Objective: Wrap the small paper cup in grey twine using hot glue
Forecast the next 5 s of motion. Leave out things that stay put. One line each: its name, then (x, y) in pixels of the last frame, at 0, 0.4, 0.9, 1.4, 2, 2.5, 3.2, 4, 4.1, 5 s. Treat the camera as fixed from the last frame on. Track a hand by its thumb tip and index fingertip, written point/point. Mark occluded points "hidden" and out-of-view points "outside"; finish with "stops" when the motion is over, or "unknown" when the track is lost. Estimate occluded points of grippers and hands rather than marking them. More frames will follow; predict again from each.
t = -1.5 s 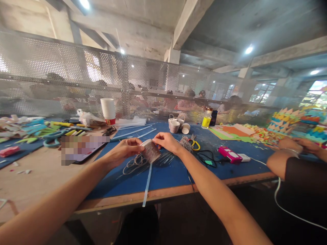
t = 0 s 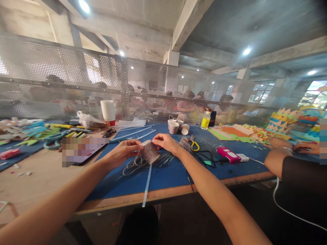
small paper cup wrapped in twine: (150, 152) (150, 152) (149, 151) (149, 149) (144, 143) (141, 138) (142, 135) (137, 133) stops
left hand: (145, 147)/(142, 148) (145, 148)/(141, 148) (143, 147)/(142, 147) (143, 145)/(141, 146) (140, 141)/(137, 142) (137, 138)/(136, 139) (136, 136)/(134, 136) (132, 133)/(130, 134) stops
right hand: (152, 141)/(153, 142) (152, 142)/(153, 143) (153, 136)/(152, 140) (152, 139)/(152, 139) (153, 141)/(152, 139) (152, 141)/(150, 140) (152, 140)/(151, 133) (147, 143)/(149, 147) (145, 146)/(148, 150) (164, 148)/(164, 144)

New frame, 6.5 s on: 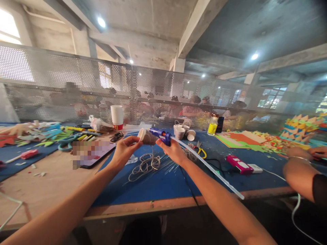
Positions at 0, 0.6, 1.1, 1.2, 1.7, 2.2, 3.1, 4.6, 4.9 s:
blue hot glue gun with long glue stick: (163, 137) (168, 141) (167, 143) (167, 143) (166, 142) (166, 142) stops

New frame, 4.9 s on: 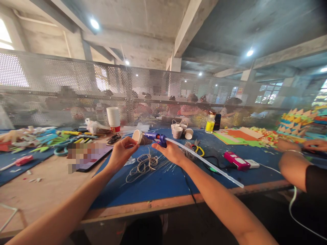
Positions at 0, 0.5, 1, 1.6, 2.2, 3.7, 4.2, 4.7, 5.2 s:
small paper cup wrapped in twine: (141, 137) (140, 137) (140, 138) (141, 137) (140, 136) (150, 150) stops
blue hot glue gun with long glue stick: (159, 140) (158, 141) (158, 141) (169, 133) (167, 147) (165, 149) stops
left hand: (140, 146)/(136, 146) (139, 145)/(135, 145) (140, 144)/(135, 145) (135, 141)/(131, 142) (134, 140)/(131, 139) (143, 145)/(142, 147) stops
right hand: (154, 145)/(155, 141) (153, 146)/(153, 141) (152, 147)/(154, 145) (168, 140)/(171, 135) (172, 151)/(172, 145) (162, 134)/(160, 137) (163, 135)/(161, 135) (163, 136)/(162, 137) (163, 136)/(162, 138)

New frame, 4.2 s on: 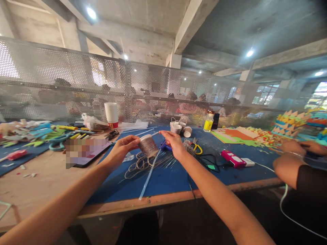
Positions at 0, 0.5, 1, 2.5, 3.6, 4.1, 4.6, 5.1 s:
small paper cup wrapped in twine: (148, 146) (149, 146) (149, 147) (151, 147) (149, 142) (148, 139) (148, 141) (149, 144)
right hand: (163, 132)/(160, 133) (162, 133)/(161, 134) (162, 134)/(162, 135) (159, 137)/(159, 140) (161, 133)/(160, 132) (149, 144)/(154, 135) (148, 147)/(153, 135) (158, 135)/(155, 134)

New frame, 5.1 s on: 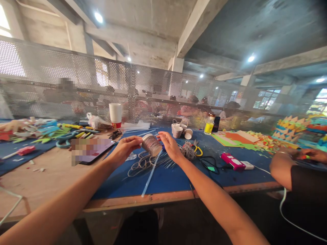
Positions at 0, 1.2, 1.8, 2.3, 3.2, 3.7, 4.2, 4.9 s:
small paper cup wrapped in twine: (151, 144) (149, 148) (149, 146) (148, 143) (150, 143) (147, 138) (145, 136) (144, 134)
left hand: (143, 140)/(143, 140) (142, 140)/(141, 141) (141, 139)/(140, 140) (140, 138)/(140, 139) (142, 142)/(142, 142) (141, 138)/(140, 137) (138, 138)/(136, 136) (136, 136)/(134, 135)
right hand: (161, 136)/(158, 134) (157, 145)/(154, 141) (160, 143)/(156, 143) (153, 145)/(155, 141) (153, 138)/(155, 138) (152, 139)/(152, 137) (152, 143)/(149, 143) (169, 149)/(170, 145)

